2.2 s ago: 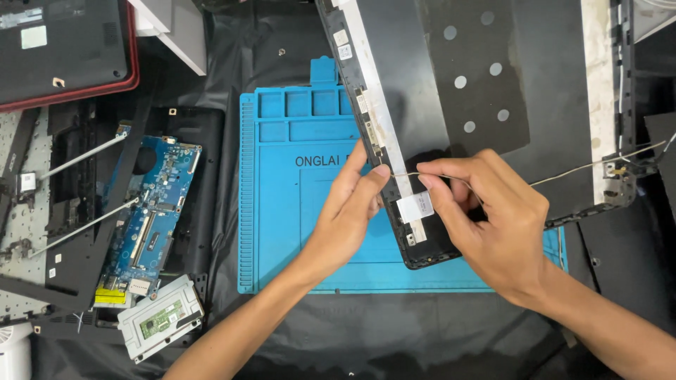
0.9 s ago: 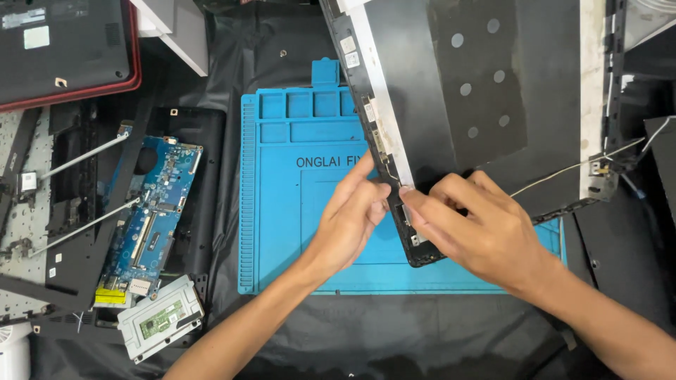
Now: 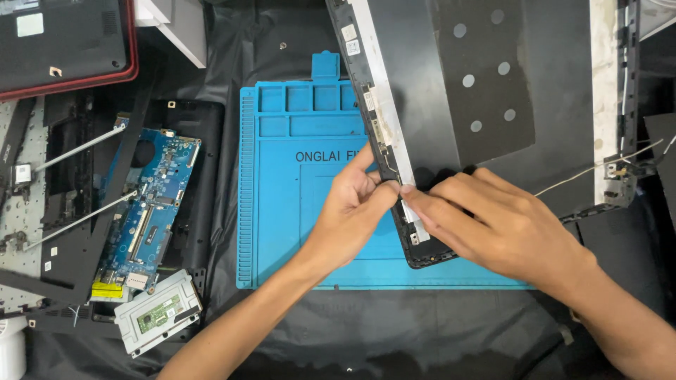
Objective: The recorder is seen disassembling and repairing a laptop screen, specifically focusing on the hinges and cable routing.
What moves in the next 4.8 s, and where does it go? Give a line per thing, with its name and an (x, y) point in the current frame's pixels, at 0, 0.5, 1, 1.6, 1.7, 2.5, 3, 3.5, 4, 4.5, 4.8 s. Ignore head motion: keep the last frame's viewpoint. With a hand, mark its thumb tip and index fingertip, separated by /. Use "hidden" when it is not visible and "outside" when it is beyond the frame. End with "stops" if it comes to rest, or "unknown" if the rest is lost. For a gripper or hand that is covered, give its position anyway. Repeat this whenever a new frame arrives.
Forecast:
black laptop screen back cover: (491, 106) (491, 112) (500, 108) (496, 105) (495, 104) (490, 96) (496, 97) (492, 90) (490, 93) (486, 99) (488, 102)
thin grey antenna cable: (555, 186) (560, 193) (568, 188) (565, 193) (561, 194) (563, 175) (565, 172) (563, 174) (562, 160) (565, 163) (570, 163)
left hand: (401, 186)/(407, 131) (401, 193)/(395, 127) (391, 187)/(394, 124) (408, 201)/(399, 118) (408, 202)/(399, 118) (404, 190)/(398, 120) (402, 181)/(404, 117) (394, 174)/(388, 117) (414, 209)/(401, 118) (422, 212)/(407, 122) (424, 215)/(406, 120)
right hand: (423, 219)/(409, 192) (422, 221)/(418, 201) (434, 213)/(429, 198) (455, 246)/(424, 205) (462, 250)/(424, 203) (448, 233)/(440, 215) (446, 240)/(440, 222) (447, 253)/(433, 212) (467, 256)/(443, 207) (453, 273)/(441, 218) (462, 239)/(458, 217)

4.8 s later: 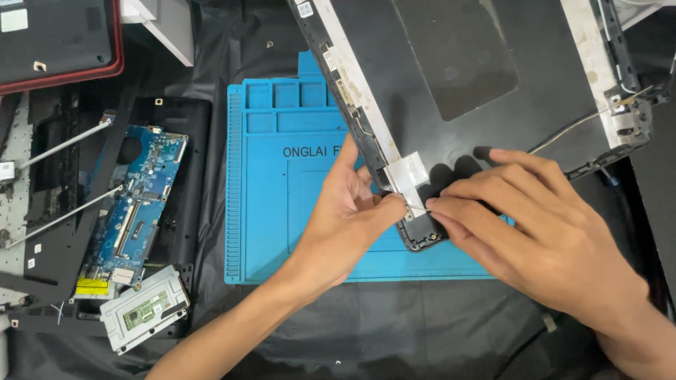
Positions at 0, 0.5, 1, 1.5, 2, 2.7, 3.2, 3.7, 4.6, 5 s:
black laptop screen back cover: (465, 89) (466, 88) (472, 84) (473, 74) (455, 55) (449, 62) (442, 72) (453, 68) (453, 50) (443, 56)
thin grey antenna cable: (544, 145) (550, 147) (557, 151) (579, 134) (529, 143) (528, 137) (496, 130) (532, 188) (386, 315) (411, 341)
left hand: (408, 204)/(386, 110) (407, 204)/(383, 108) (400, 190)/(379, 109) (407, 201)/(370, 116) (396, 202)/(384, 111) (376, 195)/(374, 110) (375, 200)/(372, 118) (387, 184)/(367, 101) (396, 181)/(375, 96) (395, 184)/(376, 102)
right hand: (445, 225)/(440, 203) (425, 214)/(432, 204) (446, 229)/(429, 211) (454, 217)/(424, 196) (629, 85)/(636, 83) outside outside (609, 200)/(649, 174) (389, 252)/(423, 220) (407, 245)/(416, 226)

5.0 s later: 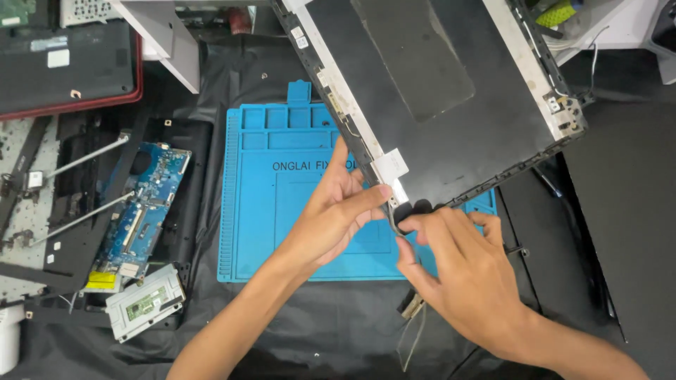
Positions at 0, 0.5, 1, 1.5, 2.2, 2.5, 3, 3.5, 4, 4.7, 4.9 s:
black laptop screen back cover: (428, 84) (434, 93) (438, 98) (440, 103) (436, 102) (437, 100) (432, 107) (437, 113) stops
thin grey antenna cable: (404, 336) (439, 316) (426, 296) (429, 298) (423, 302) (423, 301) (431, 298) (433, 294) (434, 293) (445, 292) (440, 294)
left hand: (388, 193)/(371, 122) (388, 199)/(364, 125) (389, 194)/(368, 122) (389, 212)/(371, 125) (389, 209)/(376, 136) (391, 209)/(378, 136) (381, 205)/(369, 142) (385, 217)/(363, 133) stops
right hand: (399, 248)/(407, 230) (422, 237)/(414, 213) (420, 225)/(411, 204) (422, 230)/(413, 210) (410, 235)/(406, 215) (412, 235)/(406, 215) (417, 229)/(410, 212) (413, 229)/(406, 211) (412, 231)/(405, 212) (416, 238)/(408, 217) (412, 247)/(403, 225)

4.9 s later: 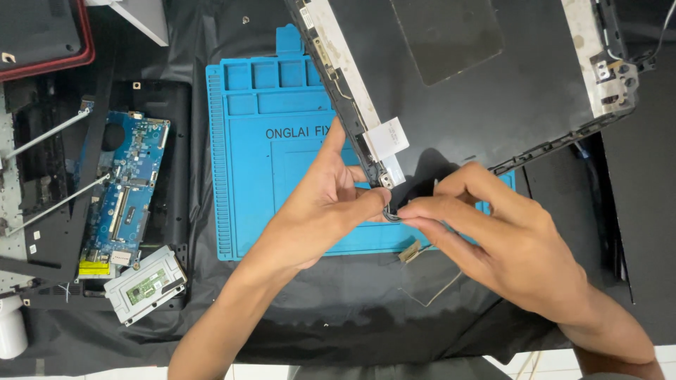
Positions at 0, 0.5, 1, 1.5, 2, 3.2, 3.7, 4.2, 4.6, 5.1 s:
left hand: (387, 200)/(361, 94) (385, 222)/(358, 101) (390, 226)/(367, 99) (390, 227)/(372, 101) (391, 224)/(373, 107) (391, 223)/(382, 109) (396, 218)/(387, 119) (385, 221)/(376, 109) (393, 225)/(377, 114) (394, 222)/(376, 108)
right hand: (418, 231)/(408, 207) (420, 239)/(414, 214) (413, 237)/(417, 219) (425, 244)/(426, 225) (420, 237)/(427, 216) (414, 233)/(432, 217) (429, 222)/(438, 201) (443, 207)/(437, 187) (436, 213)/(426, 192) (425, 224)/(420, 203)

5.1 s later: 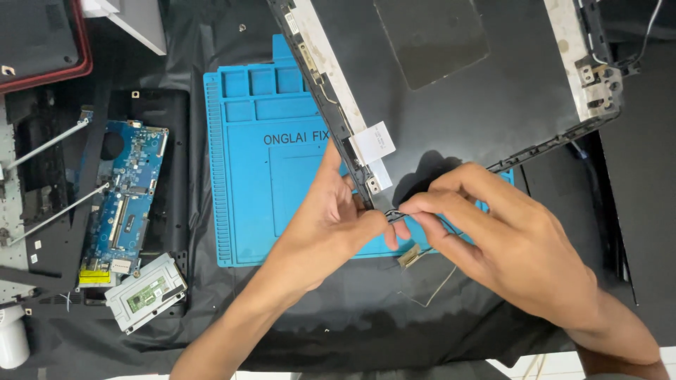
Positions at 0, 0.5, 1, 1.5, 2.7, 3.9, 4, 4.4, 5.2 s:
thin grey antenna cable: (446, 279) (449, 279) (483, 279) (473, 273) (455, 269) (437, 272) (439, 267) (425, 264) (435, 268)
left hand: (388, 223)/(368, 110) (391, 216)/(366, 105) (382, 215)/(356, 97) (392, 218)/(352, 104) (391, 215)/(363, 103) (388, 203)/(371, 111) (389, 204)/(374, 112) (390, 209)/(371, 111) (386, 204)/(369, 107)
right hand: (419, 225)/(414, 204) (424, 239)/(417, 210) (452, 235)/(443, 212) (444, 225)/(430, 200) (415, 214)/(422, 198) (398, 208)/(421, 193) (402, 207)/(429, 196) (410, 225)/(416, 195) (425, 230)/(426, 208)

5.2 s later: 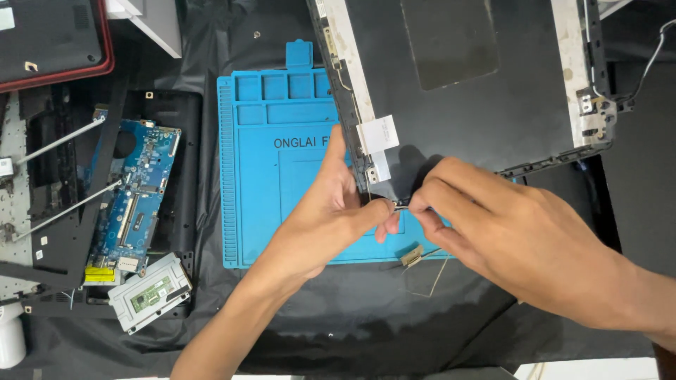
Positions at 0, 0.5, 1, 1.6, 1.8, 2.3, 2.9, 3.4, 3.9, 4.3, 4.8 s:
thin grey antenna cable: (440, 272) (449, 271) (447, 271) (452, 264) (454, 264) (452, 264) (458, 269) (452, 267) (450, 262) (451, 262) (448, 254)
left hand: (393, 208)/(378, 113) (392, 211)/(375, 110) (391, 213)/(370, 100) (388, 211)/(375, 103) (390, 213)/(372, 102) (389, 215)/(373, 100) (381, 207)/(380, 116) (402, 221)/(379, 116) (404, 222)/(379, 127) (404, 218)/(387, 132) (401, 214)/(378, 123)
right hand: (431, 235)/(432, 213) (424, 229)/(419, 211) (425, 219)/(416, 205) (433, 224)/(420, 206) (436, 227)/(420, 207) (430, 235)/(416, 219) (437, 235)/(423, 221) (430, 231)/(423, 215) (422, 227)/(429, 205) (422, 213)/(428, 198) (405, 201)/(419, 188)

